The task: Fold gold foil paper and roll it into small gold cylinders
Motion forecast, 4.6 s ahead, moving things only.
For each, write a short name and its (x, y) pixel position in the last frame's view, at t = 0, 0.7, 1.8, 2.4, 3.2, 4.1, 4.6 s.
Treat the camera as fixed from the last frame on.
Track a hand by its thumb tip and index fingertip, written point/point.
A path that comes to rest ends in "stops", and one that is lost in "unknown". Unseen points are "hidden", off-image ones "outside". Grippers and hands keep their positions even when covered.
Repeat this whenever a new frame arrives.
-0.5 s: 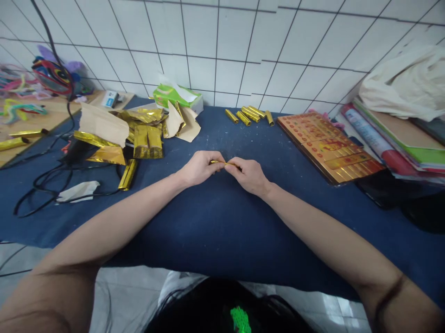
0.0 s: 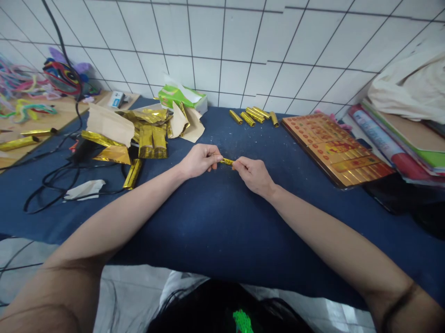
left hand: (222, 158)/(219, 164) (226, 167)/(225, 175) (225, 162)/(223, 170) (221, 156)/(218, 165) (224, 165)/(222, 173) (230, 171)/(231, 165) (229, 164)/(232, 166)
right hand: (233, 163)/(234, 172) (226, 170)/(234, 181) (229, 168)/(233, 172) (232, 164)/(239, 176) (231, 165)/(245, 177) (238, 155)/(241, 167) (238, 156)/(239, 154)

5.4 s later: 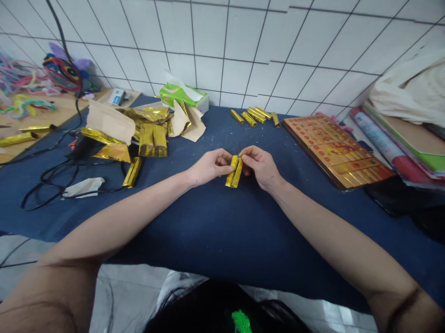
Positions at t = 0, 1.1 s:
left hand: (233, 170)/(233, 164) (226, 166)/(231, 150)

